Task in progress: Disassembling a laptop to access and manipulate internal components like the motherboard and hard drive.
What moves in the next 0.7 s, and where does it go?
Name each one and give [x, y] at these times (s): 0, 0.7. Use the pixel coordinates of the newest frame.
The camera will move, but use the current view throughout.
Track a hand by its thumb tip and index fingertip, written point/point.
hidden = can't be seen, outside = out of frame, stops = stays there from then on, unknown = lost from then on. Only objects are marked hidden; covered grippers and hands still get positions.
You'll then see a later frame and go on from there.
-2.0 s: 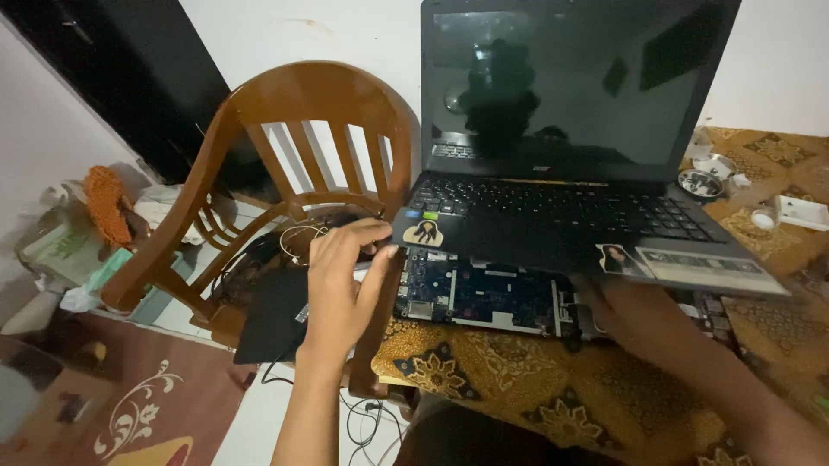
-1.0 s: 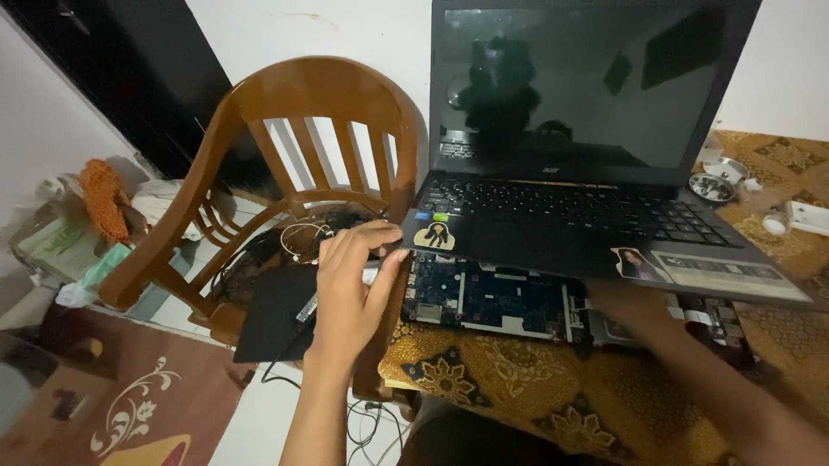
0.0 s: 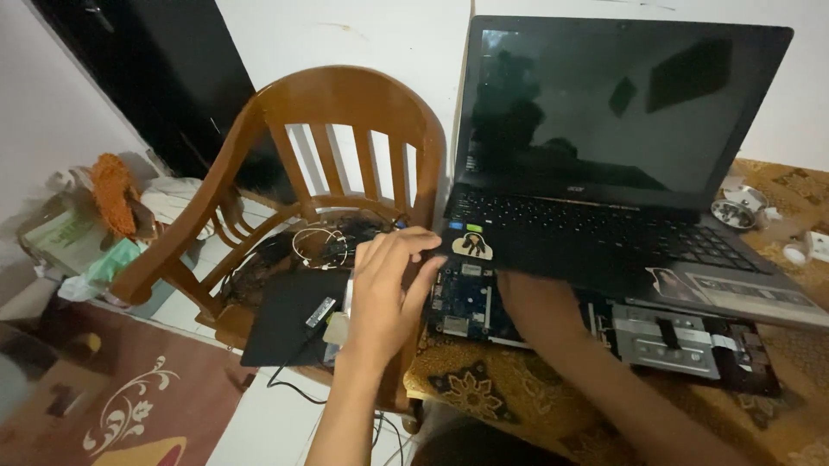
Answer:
right hand: [493, 256]/[505, 279] [511, 263]/[516, 294]

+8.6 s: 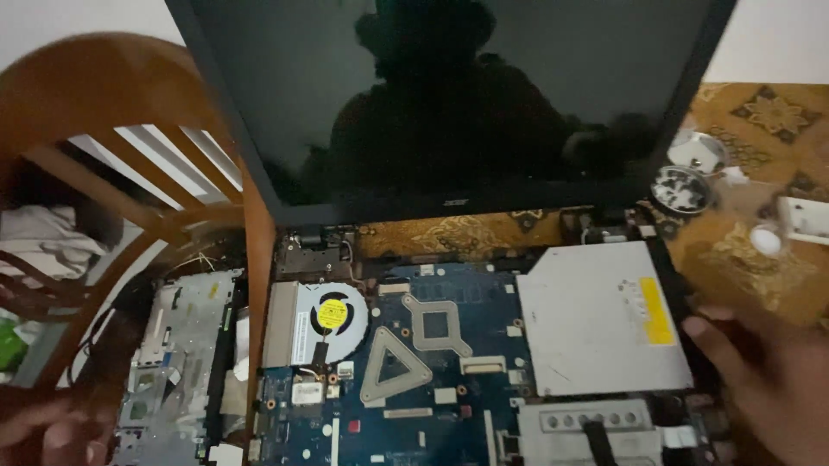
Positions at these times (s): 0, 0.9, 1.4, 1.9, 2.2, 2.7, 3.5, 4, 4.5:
silver optical drive: [601, 318] [670, 314] [720, 293] [787, 265] [786, 345] [746, 395] [781, 424] [734, 394] [753, 389]
right hand: [706, 329]/[710, 318] [794, 330]/[790, 318] unknown

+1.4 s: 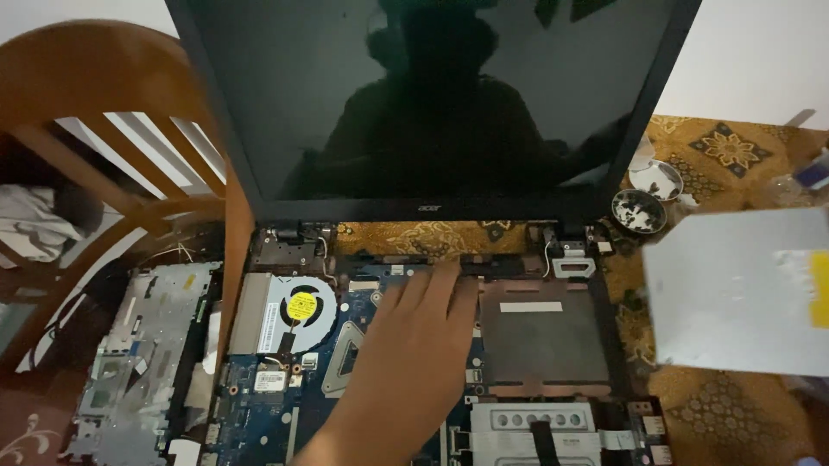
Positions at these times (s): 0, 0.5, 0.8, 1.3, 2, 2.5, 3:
silver optical drive: [651, 304] [702, 280] [676, 340] [640, 382] [666, 407] [628, 380] [643, 375]
left hand: [460, 327]/[471, 285] [567, 352]/[515, 278] [547, 366]/[555, 328] [560, 417]/[578, 408] [549, 418]/[570, 417] [564, 425]/[575, 408] [557, 411]/[561, 398]

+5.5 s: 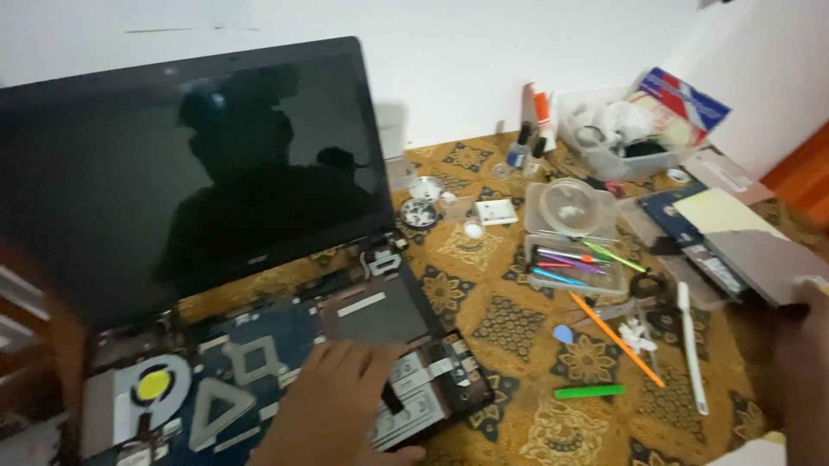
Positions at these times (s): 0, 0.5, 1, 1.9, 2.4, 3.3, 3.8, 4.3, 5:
white ribbon cable with black tape: [402, 387] [402, 387] [402, 387] [402, 387] [402, 387] [381, 406] stops
left hand: [425, 454]/[401, 351] [265, 417]/[270, 339] [39, 457]/[28, 418] [250, 433]/[282, 410] [313, 458]/[301, 416] [323, 446]/[314, 429] [320, 447]/[313, 438] [325, 446]/[321, 432] [320, 442]/[314, 433]

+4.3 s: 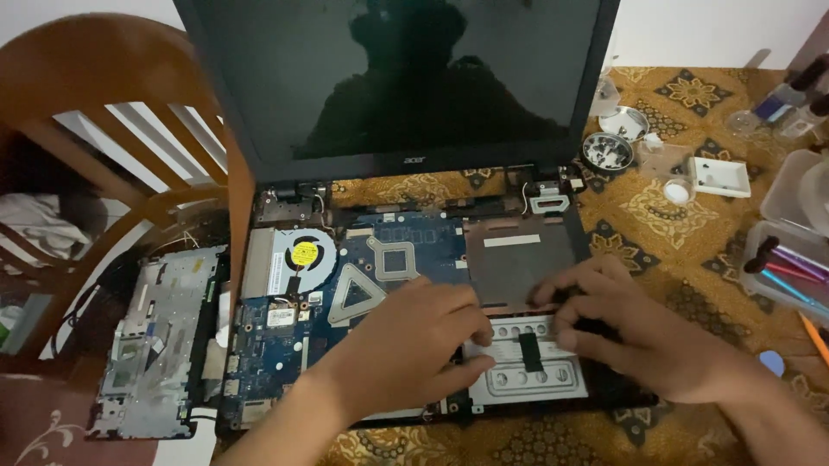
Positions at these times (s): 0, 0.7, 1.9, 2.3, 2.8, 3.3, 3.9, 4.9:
white ribbon cable with black tape: [532, 349] [530, 347] [533, 343] [528, 347] [529, 349] [524, 352] [491, 354] [485, 350]
left hand: [486, 363]/[482, 348] [481, 357]/[474, 346] [503, 354]/[509, 325] [476, 370]/[488, 332] [432, 375]/[463, 346] [413, 371]/[437, 367] [425, 357]/[454, 349] [462, 362]/[457, 345]
right hand: [556, 341]/[573, 368] [553, 374]/[561, 357] [543, 358]/[552, 330] [550, 364]/[547, 339] [560, 367]/[562, 354] [566, 374]/[555, 346] [504, 379]/[505, 360] [516, 375]/[509, 346]

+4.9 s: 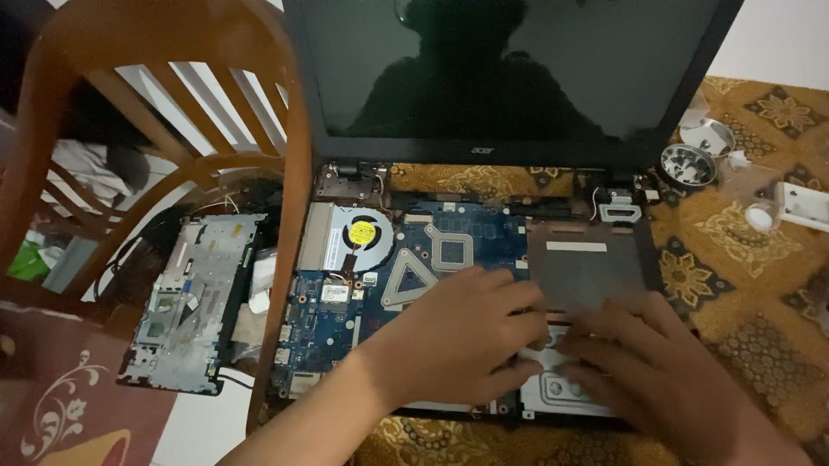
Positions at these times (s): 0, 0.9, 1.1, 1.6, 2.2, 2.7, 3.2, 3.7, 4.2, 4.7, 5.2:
hard drive in metal caddy: [554, 375] [554, 375] [554, 375] [554, 375] [554, 375] [554, 375] [554, 375] [573, 357] stops
white ribbon cable with black tape: [551, 355] [687, 362] [789, 378] outside outside [827, 409] [628, 336] [578, 387] [543, 372] stops
left hand: [532, 364]/[526, 346] [569, 425]/[564, 307] [567, 447]/[578, 308] [567, 416]/[590, 350] [574, 411]/[636, 335] [501, 329]/[517, 315] [508, 318]/[528, 300] [512, 322]/[513, 298] [516, 323]/[512, 295] [515, 321]/[520, 290] [514, 331]/[519, 294]
right hand: [571, 384]/[567, 355] [645, 375]/[639, 354] [681, 384]/[673, 345] [672, 355]/[686, 335] [767, 330]/[742, 310] [642, 382]/[647, 364] [612, 366]/[617, 302] [544, 439]/[525, 411] [546, 426]/[526, 401] [534, 429]/[531, 390] [543, 442]/[538, 404]

